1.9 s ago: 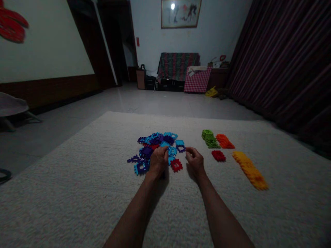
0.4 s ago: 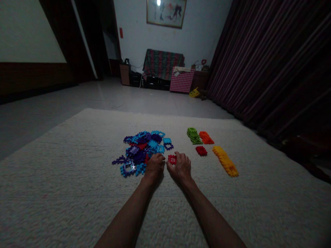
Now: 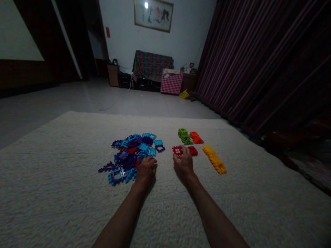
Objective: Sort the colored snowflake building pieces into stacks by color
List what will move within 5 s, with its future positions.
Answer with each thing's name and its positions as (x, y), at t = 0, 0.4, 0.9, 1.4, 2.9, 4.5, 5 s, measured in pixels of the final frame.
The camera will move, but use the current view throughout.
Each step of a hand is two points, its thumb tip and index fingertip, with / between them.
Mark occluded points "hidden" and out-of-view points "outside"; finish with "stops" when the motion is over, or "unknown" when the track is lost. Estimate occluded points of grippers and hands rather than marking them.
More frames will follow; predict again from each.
red perforated square piece: (178, 150) (192, 148) stops
red solid square piece: (132, 150) (132, 150) (132, 150) (133, 149) (158, 160) (168, 157) (169, 158)
left hand: (154, 164)/(158, 163) (154, 164)/(158, 163) (148, 163)/(155, 158) (130, 150)/(131, 152) (153, 158)/(156, 154) (152, 161)/(155, 155) (154, 164)/(158, 160)
right hand: (176, 154)/(179, 146) (191, 151)/(194, 145) (171, 156)/(168, 149) (164, 160)/(161, 158) (165, 160)/(162, 151) (169, 154)/(164, 152) (168, 161)/(168, 156)

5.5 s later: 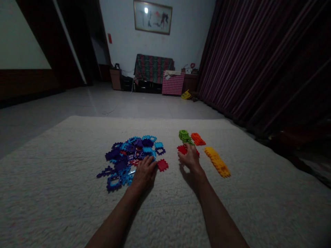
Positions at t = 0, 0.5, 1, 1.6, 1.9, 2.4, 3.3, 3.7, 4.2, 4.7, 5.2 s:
red solid square piece: (182, 149) (193, 150) stops
red solid square piece: (162, 165) (162, 165) (162, 165) (162, 165) (162, 165) (162, 165) (162, 165) (161, 164) (172, 166) (174, 163) (181, 166)
red triangle piece: hidden hidden hidden hidden hidden (145, 147) (146, 147) (147, 147) (158, 167) (162, 165) (162, 165)
left hand: (154, 168)/(158, 163) (155, 167)/(158, 163) (154, 163)/(154, 160) (144, 148)/(143, 147) (146, 151)/(145, 151) (142, 150)/(143, 150) (145, 147)/(146, 148) (143, 148)/(145, 148) (153, 166)/(157, 166) (158, 168)/(161, 165) (159, 168)/(162, 165)
right hand: (183, 151)/(186, 144) (190, 149)/(193, 143) (170, 158)/(167, 153) (170, 159)/(167, 155) (170, 158)/(167, 155) (170, 158)/(167, 155) (169, 160)/(164, 155) (164, 161)/(161, 159) (174, 161)/(171, 161) (176, 165)/(173, 167) (179, 162)/(184, 156)

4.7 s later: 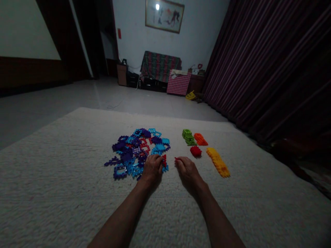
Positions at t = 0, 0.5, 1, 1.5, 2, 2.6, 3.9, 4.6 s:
red solid square piece: (177, 159) (183, 163) (183, 159) (197, 147) stops
left hand: (161, 163)/(164, 160) (161, 162)/(165, 160) (161, 162)/(165, 160) (161, 162)/(165, 160) (161, 162)/(165, 160) (161, 162)/(165, 159) (156, 154)/(159, 154) (142, 136)/(143, 136)
right hand: (179, 162)/(176, 163) (181, 159)/(187, 154) (180, 158)/(183, 152) (191, 145)/(197, 145) (186, 148)/(187, 146) (194, 151)/(198, 146) (176, 154)/(173, 151) (175, 155)/(173, 153)

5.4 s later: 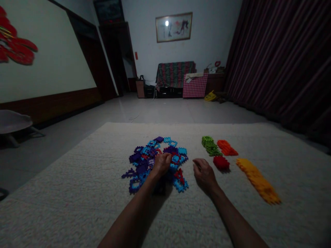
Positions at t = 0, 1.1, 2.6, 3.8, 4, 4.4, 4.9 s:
red square frame piece: (169, 158) (182, 173) (227, 168) (224, 165) stops
left hand: (168, 156)/(172, 161) (177, 174)/(179, 173) (177, 173)/(178, 173) (171, 168)/(175, 168) (160, 163)/(165, 161) (159, 167)/(162, 168) (159, 166)/(161, 166)
right hand: (196, 165)/(192, 162) (188, 177)/(180, 173) (220, 169)/(230, 163) (195, 170)/(192, 167) (193, 172)/(190, 169) (179, 181)/(175, 174) (181, 180)/(177, 174)

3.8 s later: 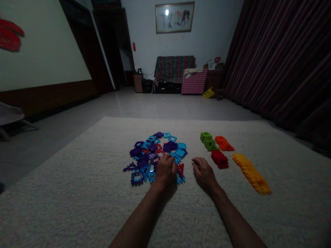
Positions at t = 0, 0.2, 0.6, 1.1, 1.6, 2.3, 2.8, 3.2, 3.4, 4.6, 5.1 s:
red triangle piece: (180, 169) (180, 169) (180, 171) (182, 171) (184, 168) (186, 165) stops
red open frame piece: hidden hidden (161, 155) (162, 158) (167, 163) (166, 163) (166, 162) (165, 163) (166, 162) (189, 151) (188, 152)
left hand: (172, 161)/(175, 162) (161, 158)/(165, 155) (160, 161)/(162, 162) (159, 160)/(161, 160) (167, 164)/(170, 158) (164, 164)/(168, 155) (160, 161)/(165, 155) (160, 161)/(165, 156) (160, 157)/(165, 156) (153, 153)/(158, 148) (147, 149)/(147, 150)
right hand: (194, 164)/(191, 161) (192, 166)/(189, 163) (179, 174)/(175, 167) (180, 173)/(177, 168) (183, 172)/(178, 166) (169, 165)/(170, 164) (170, 165)/(171, 166) (169, 166)/(168, 162) (168, 165)/(168, 162) (191, 153)/(190, 148) (188, 153)/(187, 150)

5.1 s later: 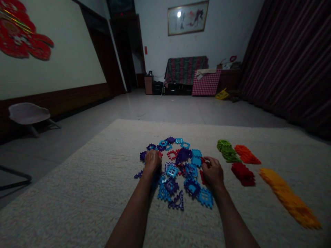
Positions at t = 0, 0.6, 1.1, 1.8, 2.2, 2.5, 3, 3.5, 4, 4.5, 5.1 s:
red solid square piece: (160, 155) (168, 152) (202, 177) stops
red square frame piece: (172, 155) (172, 155) (172, 155) (174, 157) (176, 158) (177, 151) (194, 166) stops
red round-holed frame piece: hidden hidden hidden (181, 172) (181, 172) (181, 172) (177, 170) (177, 170) (171, 152) (178, 154) (177, 155)
left hand: (158, 156)/(159, 157) (169, 155)/(168, 150) (175, 156)/(177, 154) (176, 157)/(178, 155) (171, 156)/(171, 156) (175, 153)/(175, 152) (176, 166)/(175, 166) (176, 165)/(174, 164) (165, 152)/(166, 151) (175, 157)/(175, 158) (175, 159)/(174, 154)
right hand: (204, 163)/(202, 159) (206, 162)/(203, 158) (209, 160)/(206, 156) (207, 161)/(203, 158) (207, 161)/(204, 158) (209, 159)/(206, 155) (206, 158)/(203, 156) (204, 160)/(201, 157) (211, 159)/(207, 155) (214, 181)/(208, 174) (215, 178)/(210, 171)

